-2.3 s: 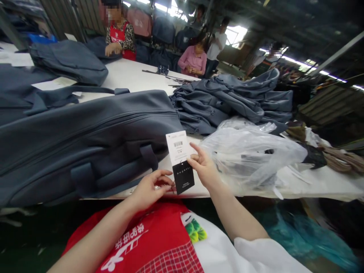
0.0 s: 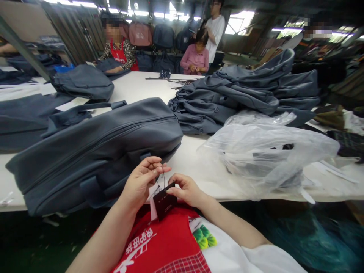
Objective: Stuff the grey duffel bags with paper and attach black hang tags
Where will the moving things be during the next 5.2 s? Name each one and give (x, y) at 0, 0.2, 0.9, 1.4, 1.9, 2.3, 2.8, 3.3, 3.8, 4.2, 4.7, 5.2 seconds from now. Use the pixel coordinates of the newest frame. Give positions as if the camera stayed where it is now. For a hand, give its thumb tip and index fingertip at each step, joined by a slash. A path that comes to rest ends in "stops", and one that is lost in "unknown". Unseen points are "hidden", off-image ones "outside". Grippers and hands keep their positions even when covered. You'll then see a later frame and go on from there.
black and white hang tags on a string: (163, 202) (163, 196) (161, 198) (106, 212) (60, 241) (15, 268) (9, 253) (41, 242) (76, 211) (84, 210) (97, 203) (93, 210)
grey duffel bag: (100, 155) (100, 155) (100, 155) (100, 155) (100, 155) (95, 168) (91, 169) (94, 164) (100, 160) (113, 155) (107, 157) (101, 165)
left hand: (159, 167)/(156, 160) (149, 159)/(146, 154) (115, 153)/(120, 179) (61, 195)/(117, 198) outside/(28, 251) (12, 201)/(51, 224) (27, 202)/(46, 215) (62, 180)/(75, 186) (67, 173)/(68, 176) (62, 175)/(69, 176) (57, 189)/(60, 182) (54, 203)/(68, 199)
right hand: (167, 191)/(170, 188) (167, 187)/(170, 184) (163, 187)/(168, 185) (121, 199)/(126, 198) (102, 213)/(104, 209) (84, 182)/(72, 174) (36, 179)/(49, 178) (52, 157)/(45, 164) (88, 190)/(80, 193) (89, 261)/(65, 245) (91, 204)/(86, 203) (98, 208)/(94, 210)

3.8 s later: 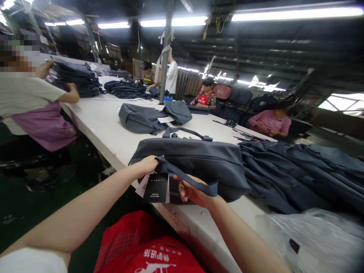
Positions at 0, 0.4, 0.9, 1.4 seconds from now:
black and white hang tags on a string: (155, 188) (156, 191) (168, 193) (169, 196)
left hand: (165, 161)/(163, 163) (160, 160)/(161, 162) (157, 167)/(160, 164) (157, 175)/(161, 178)
right hand: (182, 182)/(170, 179) (153, 231)/(147, 205) (167, 191)/(161, 187) (171, 197)/(167, 196)

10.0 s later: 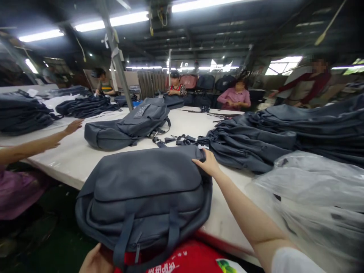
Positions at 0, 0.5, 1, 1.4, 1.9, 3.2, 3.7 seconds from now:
grey duffel bag: (145, 199) (142, 187) (170, 163) (179, 163) (169, 155) (168, 166) (192, 178)
left hand: (107, 236)/(112, 223) (117, 139)/(108, 138) (207, 91)/(196, 97) (164, 154)/(160, 148) (152, 135)/(149, 138) (203, 135)/(204, 137) (170, 129)/(167, 121)
right hand: (193, 161)/(199, 152) (188, 195)/(192, 197) (165, 147)/(160, 146) (188, 138)/(182, 136) (205, 161)/(205, 167) (202, 130)/(201, 130) (200, 132)/(202, 132)

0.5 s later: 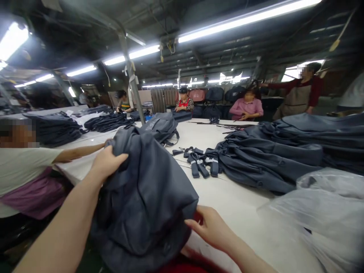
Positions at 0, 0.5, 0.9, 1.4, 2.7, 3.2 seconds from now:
grey duffel bag: (145, 201) (171, 179) (182, 178) (171, 170) (170, 181) (194, 195)
left hand: (127, 155)/(120, 153) (204, 111)/(196, 116) (168, 169)/(165, 163) (156, 151)/(154, 153) (203, 151)/(205, 153) (172, 146)/(170, 138)
right hand: (191, 213)/(196, 216) (166, 163)/(162, 161) (191, 153)/(185, 151) (206, 177)/(207, 184) (205, 145)/(204, 145) (201, 148)/(204, 147)

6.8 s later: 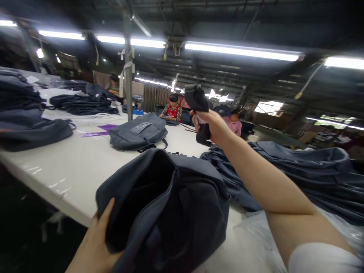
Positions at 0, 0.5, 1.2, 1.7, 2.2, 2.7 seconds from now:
grey duffel bag: (165, 211) (166, 224) (157, 219) (157, 222) (155, 221) (163, 218)
grey shoulder strap with clips: (199, 110) (93, 213) (104, 269) outside (95, 256) (84, 245)
left hand: (129, 239)/(111, 199) (113, 247)/(99, 211) (107, 265)/(114, 254) unknown
right hand: (199, 110)/(192, 115) (81, 228)/(75, 219) (142, 208)/(143, 210) outside/(79, 272) (92, 264)/(94, 256) (88, 243)/(98, 241)

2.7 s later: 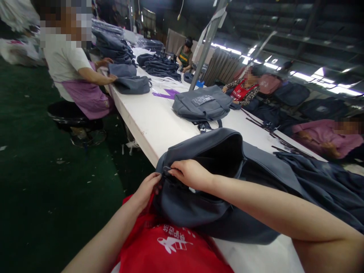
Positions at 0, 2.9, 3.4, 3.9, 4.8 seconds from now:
grey duffel bag: (222, 190) (226, 191) (250, 209) (250, 209) (219, 190)
crumpled white wrapping sheet: hidden hidden (302, 183) (191, 161) (184, 207)
left hand: (161, 174)/(162, 177) (205, 178)/(206, 166) unknown

